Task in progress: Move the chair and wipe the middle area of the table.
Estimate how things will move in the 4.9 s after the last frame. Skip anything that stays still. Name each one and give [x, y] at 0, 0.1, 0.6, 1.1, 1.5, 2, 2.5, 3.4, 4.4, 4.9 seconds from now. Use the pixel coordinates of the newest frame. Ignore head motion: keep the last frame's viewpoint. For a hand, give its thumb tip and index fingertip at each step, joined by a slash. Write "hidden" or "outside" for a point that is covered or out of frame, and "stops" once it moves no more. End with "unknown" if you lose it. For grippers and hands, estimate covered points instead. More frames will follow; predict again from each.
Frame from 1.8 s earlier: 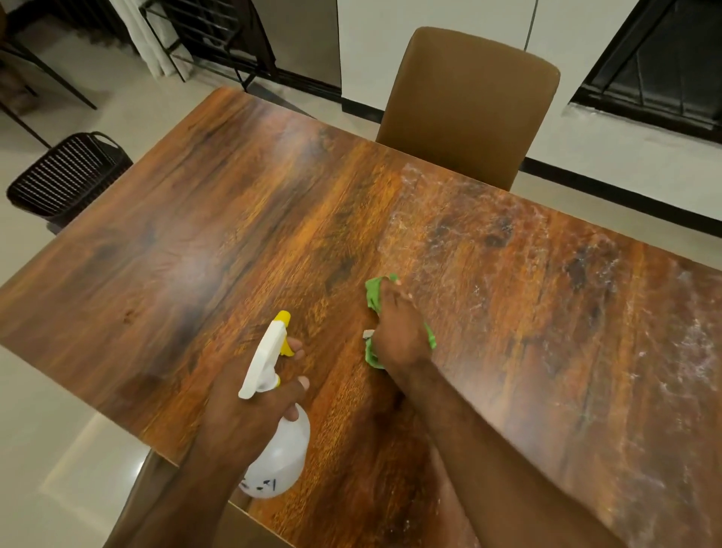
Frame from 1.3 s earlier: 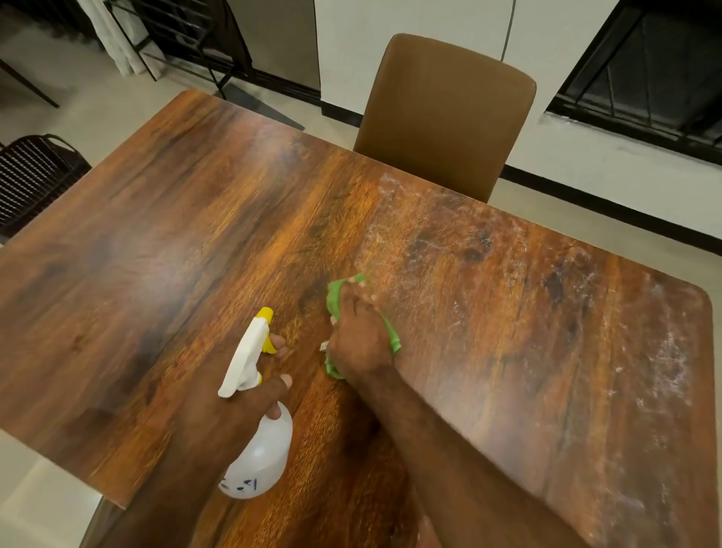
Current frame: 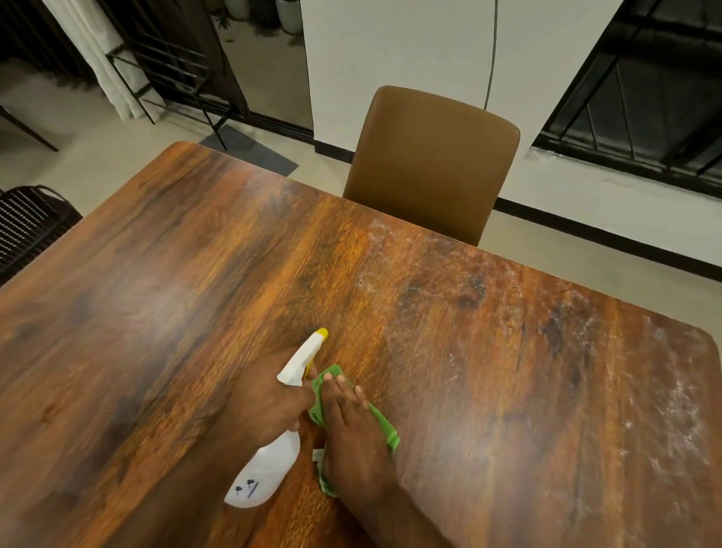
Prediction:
white spray bottle with yellow nozzle: [276, 435] [278, 424] [267, 369] [262, 364] [267, 347] [268, 334] [267, 324] [295, 330] [303, 367] [291, 396]
green cleaning cloth: [344, 426] [345, 425] [356, 398] [366, 320] [369, 290] [369, 267] [369, 244] [390, 248] [391, 287] [401, 310]
left hand: [307, 394]/[314, 380] [308, 388]/[317, 367] [310, 347]/[316, 324] [300, 336]/[307, 317] [304, 320]/[310, 303] [301, 309]/[308, 291] [299, 301]/[308, 280] [333, 304]/[333, 287] [343, 331]/[339, 305] unknown
right hand: [325, 441]/[325, 378] [325, 445]/[325, 379] [344, 409]/[344, 347] [355, 322]/[364, 273] [364, 289]/[366, 244] [353, 268]/[371, 226] [345, 243]/[375, 209] [369, 245]/[397, 213] [363, 291]/[406, 255] unknown

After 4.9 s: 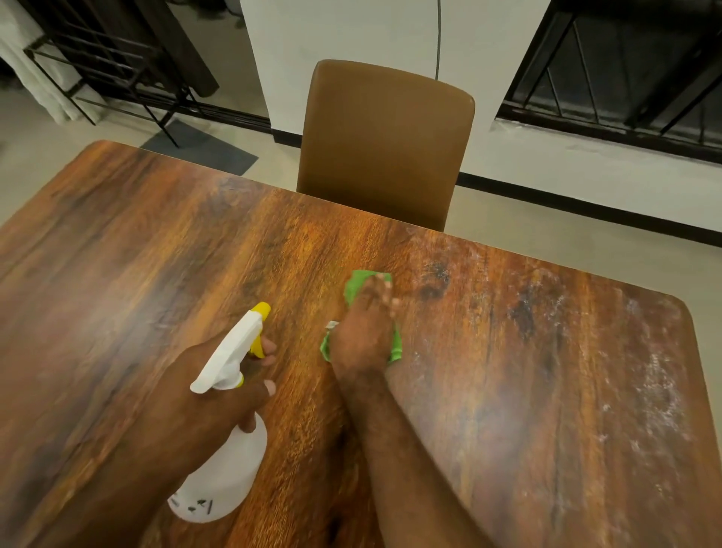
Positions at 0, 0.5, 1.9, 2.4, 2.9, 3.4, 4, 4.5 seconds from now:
white spray bottle with yellow nozzle: [225, 429] [222, 455] outside outside outside outside outside outside
green cleaning cloth: [358, 309] [371, 336] [296, 440] [317, 465] [293, 531] outside outside outside

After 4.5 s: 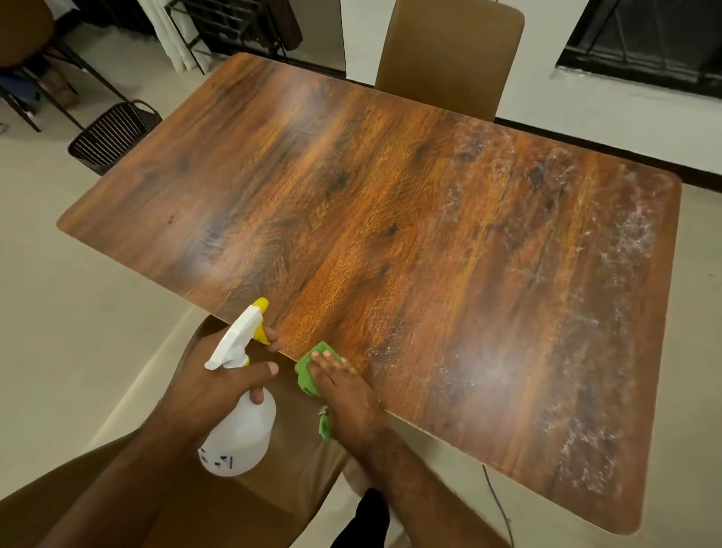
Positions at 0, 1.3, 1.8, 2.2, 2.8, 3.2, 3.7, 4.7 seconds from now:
white spray bottle with yellow nozzle: [240, 404] [264, 494] [269, 472] [279, 447] [273, 406] [263, 399] [267, 380] [292, 362]
green cleaning cloth: [320, 382] [447, 507] [394, 473] [359, 404] [355, 399] [376, 360] [362, 347] [395, 324]
left hand: [279, 365]/[273, 356] [293, 478]/[315, 460] [306, 452]/[317, 425] [312, 431]/[323, 400] [311, 391]/[322, 367] [302, 384]/[312, 358] [304, 364]/[311, 344] [327, 346]/[338, 322]
right hand: [330, 409]/[310, 359] [451, 498]/[452, 446] [407, 479]/[399, 423] [378, 436]/[360, 378] [365, 431]/[352, 371] [385, 379]/[387, 327] [355, 366]/[369, 313] [395, 340]/[405, 289]

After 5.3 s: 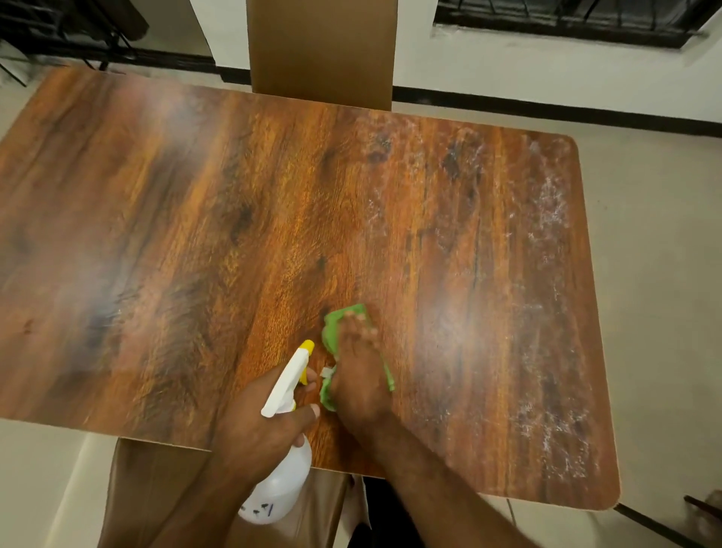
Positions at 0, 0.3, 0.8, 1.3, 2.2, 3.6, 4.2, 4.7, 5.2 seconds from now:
white spray bottle with yellow nozzle: [281, 445] [278, 425] [280, 395] [296, 390] [287, 376] [287, 291] [298, 266] [292, 247] [293, 233]
green cleaning cloth: [349, 351] [370, 322] [379, 307] [366, 309] [373, 305] [354, 257] [388, 247] [382, 217] [373, 202]
left hand: [313, 409]/[315, 381] [307, 390]/[310, 359] [312, 364]/[316, 333] [326, 358]/[329, 324] [319, 343]/[322, 312] [316, 270]/[320, 246] [325, 246]/[331, 228] [321, 229]/[325, 210] [323, 216]/[325, 197]
right hand: [332, 366]/[345, 315] [371, 338]/[375, 286] [377, 318]/[382, 267] [357, 323]/[360, 268] [360, 314]/[365, 265] [351, 273]/[337, 229] [389, 260]/[382, 215] [375, 227]/[380, 186] [368, 213]/[368, 173]

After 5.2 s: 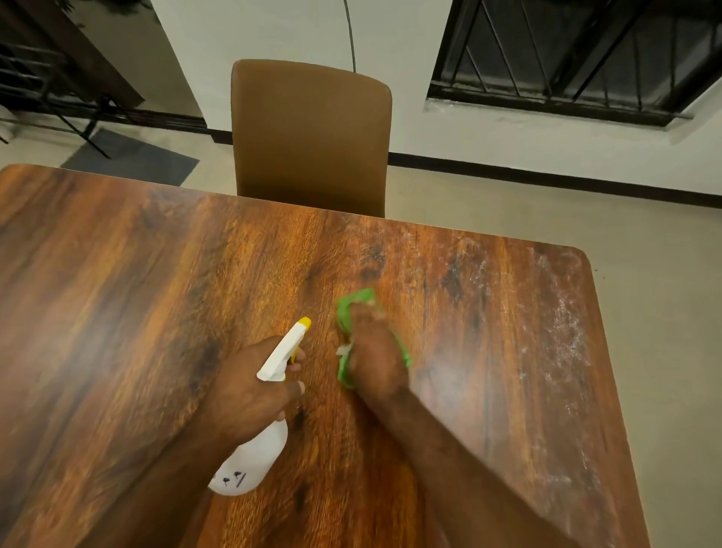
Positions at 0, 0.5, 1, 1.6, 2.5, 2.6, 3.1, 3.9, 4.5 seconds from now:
white spray bottle with yellow nozzle: [259, 419] [267, 395] [271, 374] [267, 367] [267, 427] [269, 442] [270, 530] outside outside
green cleaning cloth: [364, 334] [351, 312] [339, 280] [335, 241] [370, 287] [377, 297] [394, 353] [393, 448] [366, 546]
left hand: [301, 388]/[304, 361] [313, 363]/[309, 338] [315, 342]/[311, 319] [304, 336]/[298, 316] [305, 387]/[305, 359] [308, 399]/[310, 369] [315, 473]/[320, 445] [314, 535]/[319, 506] outside
right hand: [358, 346]/[358, 301] [344, 322]/[341, 280] [326, 288]/[328, 244] [314, 248]/[325, 206] [355, 297]/[372, 250] [368, 311]/[383, 261] [379, 357]/[407, 318] [377, 458]/[400, 406] outside/[375, 499]

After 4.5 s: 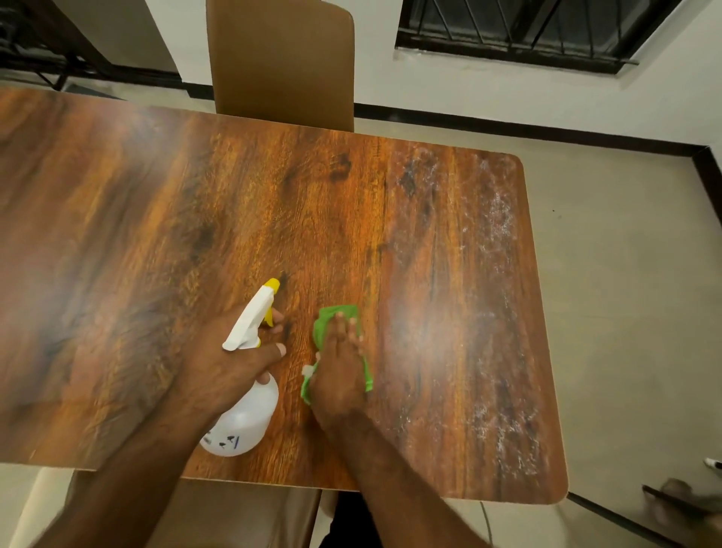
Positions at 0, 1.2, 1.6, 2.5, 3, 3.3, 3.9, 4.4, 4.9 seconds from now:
white spray bottle with yellow nozzle: [244, 383] outside outside outside outside outside outside outside outside
green cleaning cloth: [336, 350] [356, 463] outside [551, 512] [562, 512] [569, 511] [602, 515] [421, 490] [394, 444]
left hand: [281, 346]/[281, 322] [301, 490]/[298, 465] outside/[333, 527] outside outside/[382, 543] outside outside/[436, 540] [373, 543]/[383, 502] [325, 531]/[332, 489]
right hand: [314, 359]/[341, 315] [355, 491]/[341, 434] outside/[369, 535] [555, 509]/[565, 457] [566, 508]/[577, 456] [575, 511]/[586, 462] [604, 514]/[622, 473] [432, 510]/[410, 452] [402, 478]/[388, 419]

